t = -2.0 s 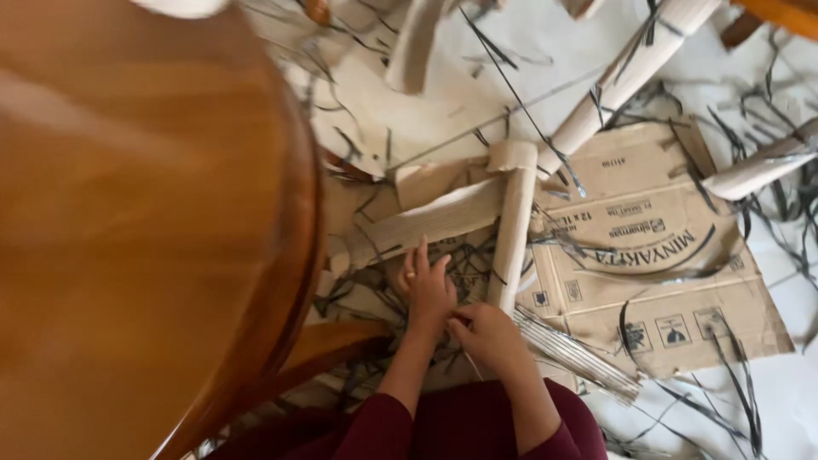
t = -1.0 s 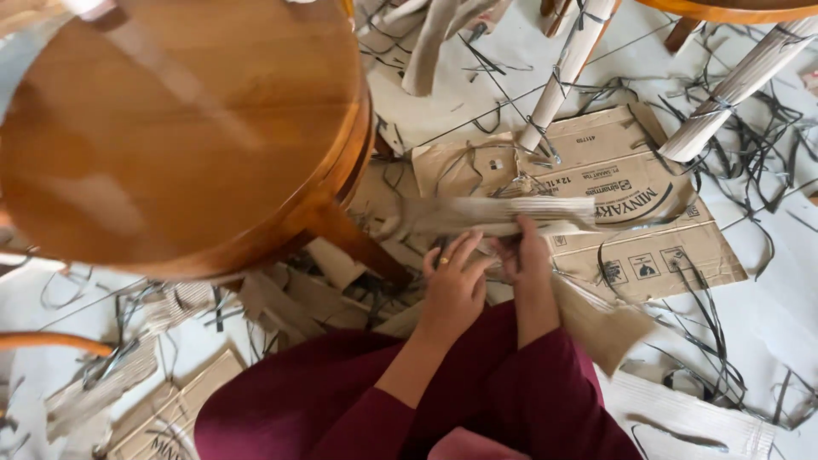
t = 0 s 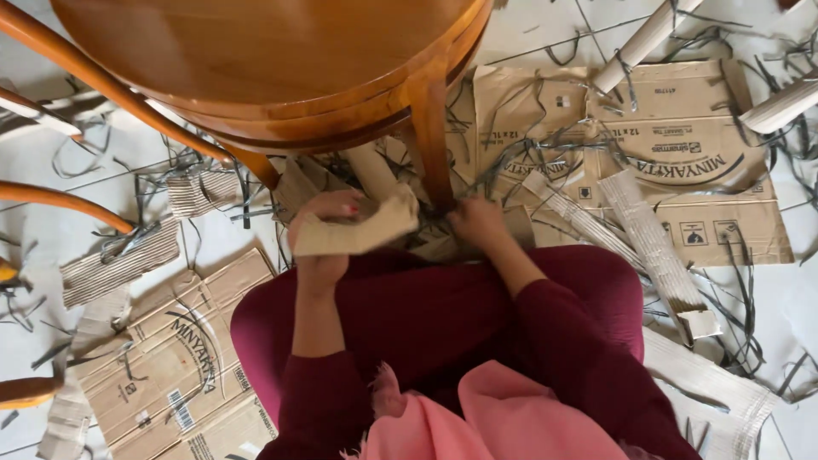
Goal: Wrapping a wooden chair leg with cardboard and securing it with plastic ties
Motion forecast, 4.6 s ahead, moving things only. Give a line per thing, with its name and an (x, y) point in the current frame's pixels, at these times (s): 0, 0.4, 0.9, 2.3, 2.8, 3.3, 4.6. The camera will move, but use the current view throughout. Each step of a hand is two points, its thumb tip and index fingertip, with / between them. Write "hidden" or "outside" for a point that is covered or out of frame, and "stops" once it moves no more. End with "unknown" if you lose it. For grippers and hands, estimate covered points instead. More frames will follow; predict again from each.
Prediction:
brown corrugated cardboard sheet: (358, 230) (388, 222) (465, 203) (436, 157) (433, 158) (438, 169) (431, 167)
dark plastic tie: hidden (456, 209) (468, 192) (469, 111) (459, 124) (481, 102) (464, 88)
left hand: (357, 209)/(352, 207) (353, 201)/(382, 201) (421, 162)/(424, 151) (428, 152)/(407, 139) (419, 146)/(411, 143) (417, 154)/(383, 126) (402, 139)/(409, 130)
right hand: (450, 213)/(458, 213) (399, 203)/(408, 206) (456, 190)/(471, 185) (468, 126)/(470, 116) (455, 132)/(444, 121) (505, 108)/(494, 94) (480, 97)/(481, 89)

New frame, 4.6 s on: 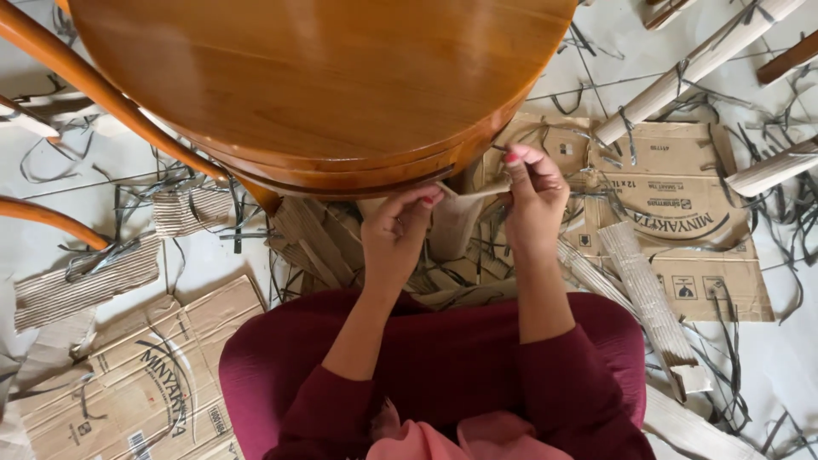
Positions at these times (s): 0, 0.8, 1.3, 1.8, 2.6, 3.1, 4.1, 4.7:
brown corrugated cardboard sheet: (455, 220) (458, 210) (458, 204) (455, 203) (462, 184) (464, 179) (465, 216) (461, 215)
dark plastic tie: (498, 148) (471, 179) (468, 188) (452, 192) (442, 210) (476, 198) (479, 216) (472, 205)
left hand: (435, 196)/(442, 186) (437, 204)/(439, 184) (440, 214)/(427, 176) (439, 216)/(429, 185) (444, 242)/(460, 241) (502, 227)/(502, 205) (473, 196)/(489, 190) (456, 195)/(481, 195)
right hand: (509, 155)/(510, 147) (474, 173)/(485, 169) (489, 172)/(496, 148) (467, 178)/(501, 148) (443, 179)/(474, 186) (494, 186)/(474, 190) (482, 221)/(480, 221) (468, 198)/(470, 194)

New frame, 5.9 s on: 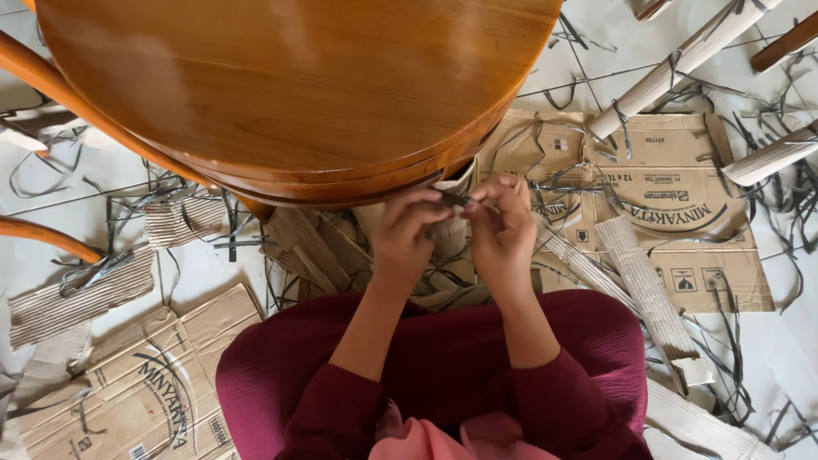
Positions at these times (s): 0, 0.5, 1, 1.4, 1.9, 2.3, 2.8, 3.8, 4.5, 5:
dark plastic tie: (454, 199) (449, 193) (449, 196) (436, 208) (448, 199) (446, 204) (443, 196) (445, 196) (445, 199) (451, 193)
left hand: (437, 204)/(449, 214) (419, 189)/(416, 187) (441, 190)/(440, 192) (439, 197)/(454, 188) (447, 205)/(451, 200) (436, 205)/(443, 201) (439, 204)/(445, 193) (445, 206)/(431, 184) (422, 197)/(425, 216) (389, 271)/(392, 260)
right hand: (471, 197)/(470, 198) (481, 204)/(478, 216) (481, 207)/(471, 217) (449, 220)/(430, 227) (454, 205)/(455, 196) (489, 225)/(496, 209) (446, 212)/(437, 214) (447, 207)/(450, 210) (471, 201)/(499, 187) (415, 268)/(396, 255)

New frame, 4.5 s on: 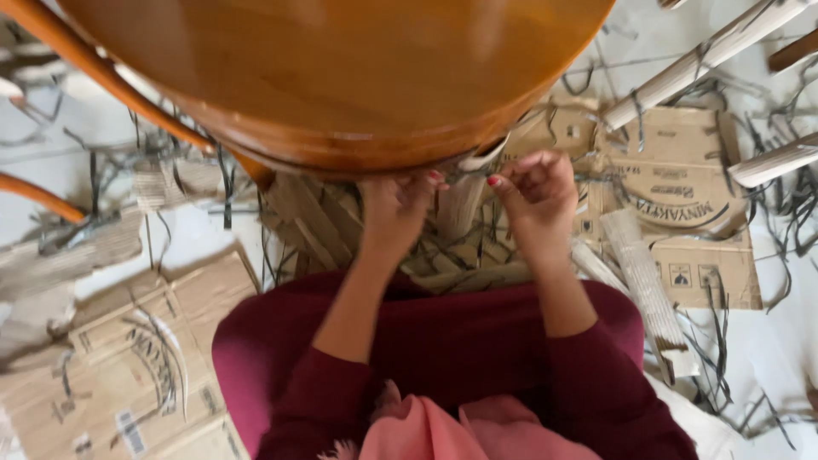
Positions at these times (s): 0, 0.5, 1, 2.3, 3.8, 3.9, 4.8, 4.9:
dark plastic tie: hidden hidden (442, 244) (435, 262) (482, 221) (483, 219) (483, 202) (499, 194)
left hand: (443, 171)/(443, 191) (395, 246)/(397, 235) (432, 243)/(439, 241) (421, 308)/(439, 274) (435, 218)/(444, 215) (425, 215)/(434, 214) (425, 208)/(434, 204) (423, 208)/(430, 197)
right hand: (493, 178)/(524, 166) (419, 245)/(400, 229) (449, 242)/(450, 237) (445, 230)/(427, 227) (527, 216)/(529, 210) (535, 220)/(535, 217) (533, 202)/(529, 199) (562, 191)/(560, 192)

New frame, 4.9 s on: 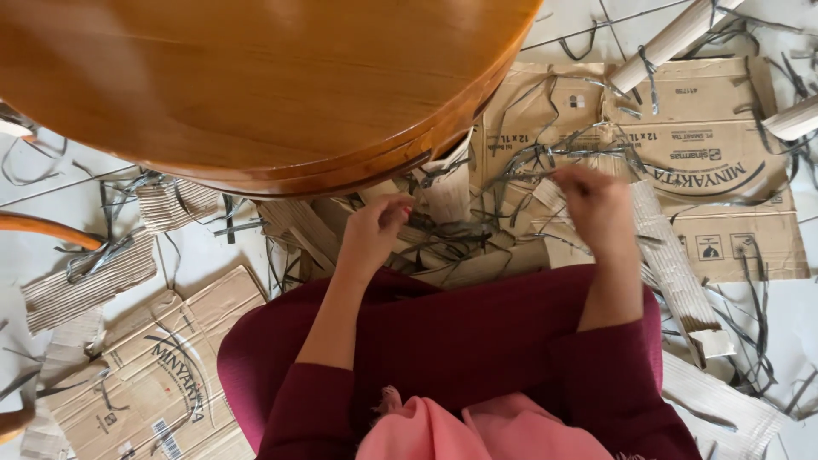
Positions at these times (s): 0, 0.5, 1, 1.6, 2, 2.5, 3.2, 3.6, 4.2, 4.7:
dark plastic tie: (483, 189) (437, 169) (470, 184) (459, 232) (468, 252) (459, 227) (447, 205) (456, 208) (442, 215) (439, 216)
left hand: (404, 212)/(411, 199) (402, 181)/(390, 150) (394, 233)/(402, 230) (446, 217)/(466, 213) (446, 212)/(465, 215) (445, 215)/(455, 215) (439, 215)/(450, 209) (443, 215)/(453, 209) (445, 216)/(449, 215) (442, 216)/(435, 223)
right hand: (553, 178)/(550, 179) (472, 140)/(460, 149) (488, 187)/(488, 190) (462, 257)/(461, 257) (494, 316)/(485, 326) (513, 296)/(519, 294) (449, 212)/(455, 194) (485, 215)/(487, 214) (511, 238)/(517, 242) (448, 222)/(445, 227)

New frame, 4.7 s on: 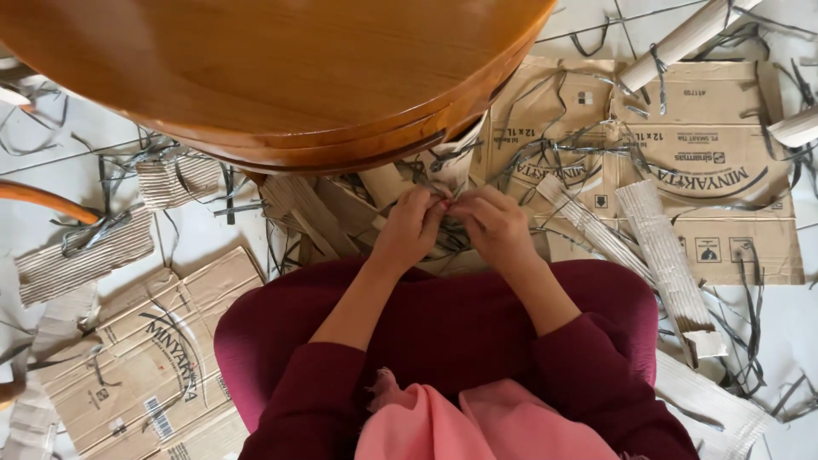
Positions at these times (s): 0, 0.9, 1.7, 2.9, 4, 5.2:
left hand: (449, 200)/(442, 206) (443, 200)/(434, 190) (430, 204)/(425, 189) (399, 194)/(408, 201) (403, 179)/(404, 169) (428, 188)/(437, 180)
right hand: (455, 205)/(452, 210) (447, 202)/(443, 206) (448, 204)/(444, 206) (473, 171)/(472, 174) (464, 194)/(454, 197) (444, 208)/(432, 206)

